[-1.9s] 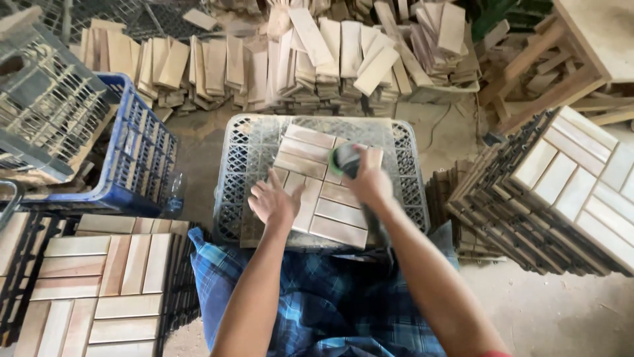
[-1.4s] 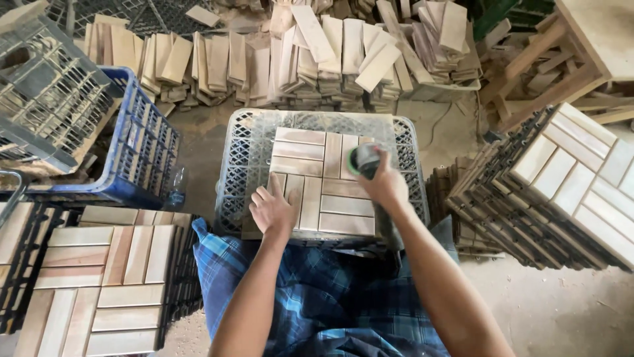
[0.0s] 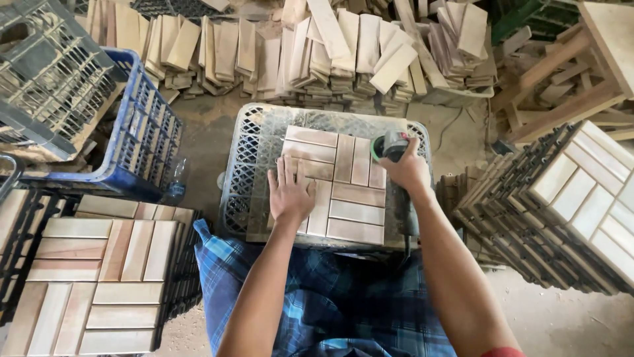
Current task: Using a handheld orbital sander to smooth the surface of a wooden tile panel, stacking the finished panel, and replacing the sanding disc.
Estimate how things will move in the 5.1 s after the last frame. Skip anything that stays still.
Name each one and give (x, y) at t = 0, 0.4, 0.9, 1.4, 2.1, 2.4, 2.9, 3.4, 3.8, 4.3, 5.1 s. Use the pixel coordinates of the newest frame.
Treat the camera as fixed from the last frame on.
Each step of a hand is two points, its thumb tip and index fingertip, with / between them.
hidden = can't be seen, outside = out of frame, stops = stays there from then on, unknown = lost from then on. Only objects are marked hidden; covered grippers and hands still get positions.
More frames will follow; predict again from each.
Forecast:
handheld electric sander: (398, 178) (367, 182) (350, 176) (364, 155) (376, 157) (369, 158) (359, 165) (369, 172) (378, 169) (374, 171) (374, 179)
right hand: (381, 161)/(407, 142) (346, 172)/(366, 145) (328, 163)/(345, 135) (342, 139)/(365, 118) (358, 141)/(382, 119) (349, 142)/(372, 119) (341, 150)/(359, 126) (350, 152)/(379, 129) (384, 135)/(391, 143) (394, 143)/(376, 154) (360, 165)/(386, 153)

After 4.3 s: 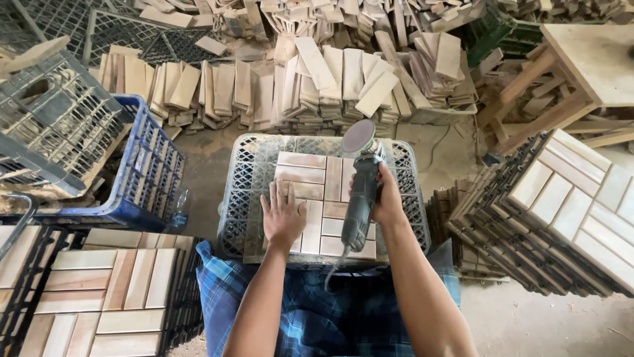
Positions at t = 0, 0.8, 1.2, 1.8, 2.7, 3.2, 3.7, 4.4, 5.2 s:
wooden slat tile panel: (324, 202) (323, 203) (324, 201) (303, 202) (302, 202) (303, 202) (297, 206) (337, 205) (346, 208)
handheld electric sander: (362, 188) (362, 196) (375, 195) (383, 197) (378, 197) (382, 208) stops
left hand: (305, 206)/(291, 185) (304, 207)/(291, 186) (303, 205)/(288, 189) (279, 207)/(262, 188) (280, 205)/(261, 188) (280, 204)/(261, 187) (257, 201)/(240, 204) (272, 200)/(254, 194) (255, 207)/(255, 198)
right hand: (376, 162)/(362, 173) (347, 184)/(371, 171) (359, 180)/(382, 172) (368, 182)/(389, 177) (363, 183)/(387, 180) (329, 232)/(347, 205) (344, 205)/(362, 202) (404, 223)/(416, 201) (416, 223)/(421, 204)

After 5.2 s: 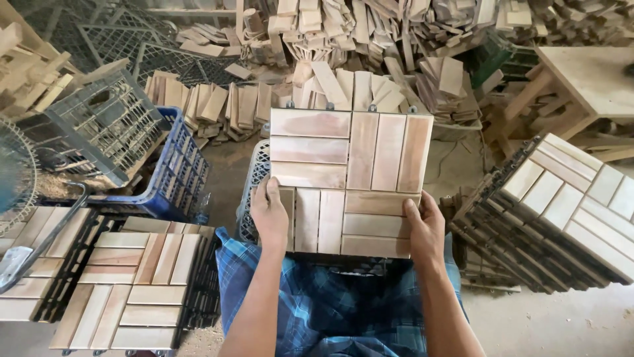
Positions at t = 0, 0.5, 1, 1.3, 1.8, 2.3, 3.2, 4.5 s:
wooden slat tile panel: (347, 185) (354, 177) (342, 162) (356, 169) (359, 179) (330, 159) (318, 158) (581, 174)
left hand: (270, 181)/(271, 176) (287, 171)/(290, 170) (273, 169)/(274, 168) (285, 171)/(289, 168) (287, 178)/(296, 176) (260, 167)/(261, 164) (264, 152)/(268, 155) (513, 159)/(500, 122)
right hand: (407, 199)/(413, 185) (399, 179)/(426, 158) (420, 161)/(452, 142) (310, 197)/(307, 164) (282, 166)/(275, 135) (387, 174)/(396, 161) (373, 196)/(385, 187) (615, 231)/(628, 234)

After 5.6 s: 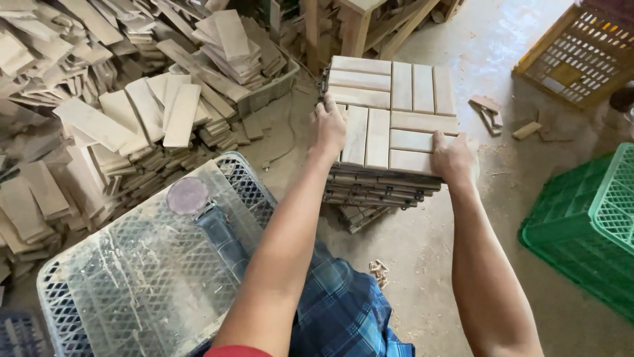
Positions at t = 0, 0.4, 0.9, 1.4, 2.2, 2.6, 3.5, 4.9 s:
wooden slat tile panel: (390, 112) (389, 111) (327, 149) (327, 149) (327, 149) (327, 149) (327, 149) hidden
handheld electric sander: (216, 230) (216, 230) (216, 230) (228, 236) (170, 275) (168, 277) (155, 293) hidden
left hand: (345, 113)/(325, 95) (339, 130)/(327, 111) (219, 189)/(194, 172) (179, 255)/(162, 243) (178, 314)/(163, 293) (181, 316)/(161, 298) (151, 337)/(129, 317) outside
right hand: (439, 142)/(442, 135) (439, 134)/(453, 133) (263, 174)/(273, 138) (221, 234)/(242, 203) (183, 280)/(195, 256) (177, 285)/(193, 259) (152, 303)/(157, 254) outside

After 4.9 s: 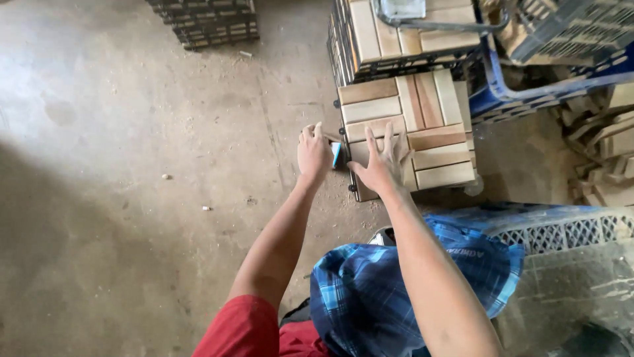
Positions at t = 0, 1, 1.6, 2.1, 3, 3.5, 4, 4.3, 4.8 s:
dark red sanding disc: hidden hidden hidden hidden (415, 160) outside outside outside outside
left hand: (322, 142)/(319, 125) (323, 149)/(323, 150) (329, 149)/(324, 148) (328, 151)/(323, 136) (403, 150)/(402, 134) (620, 293)/(627, 280) outside outside outside
right hand: (347, 164)/(368, 128) (349, 167)/(363, 134) (349, 167)/(364, 133) (350, 165)/(364, 131) (437, 168)/(439, 153) outside outside outside (578, 343)/outside

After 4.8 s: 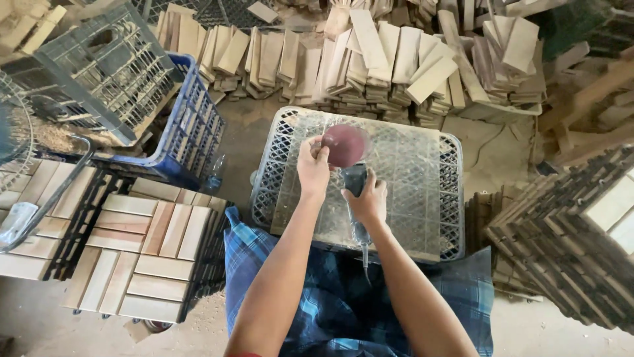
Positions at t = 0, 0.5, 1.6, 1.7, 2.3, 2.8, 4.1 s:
handheld electric sander: (356, 186) (365, 199) (366, 203) (365, 203) (364, 204) (360, 205) (357, 195)
dark red sanding disc: (343, 145) (332, 166) (322, 186) stops
left hand: (324, 149)/(323, 140) (314, 166)/(314, 158) (372, 201)/(351, 174) (373, 201)/(352, 175) (372, 202)/(354, 174) (368, 200)/(356, 171) (354, 212)/(349, 183)
right hand: (343, 192)/(371, 169) (355, 207)/(382, 189) (367, 180)/(378, 161) (365, 183)/(377, 162) (373, 179)/(379, 165) stops

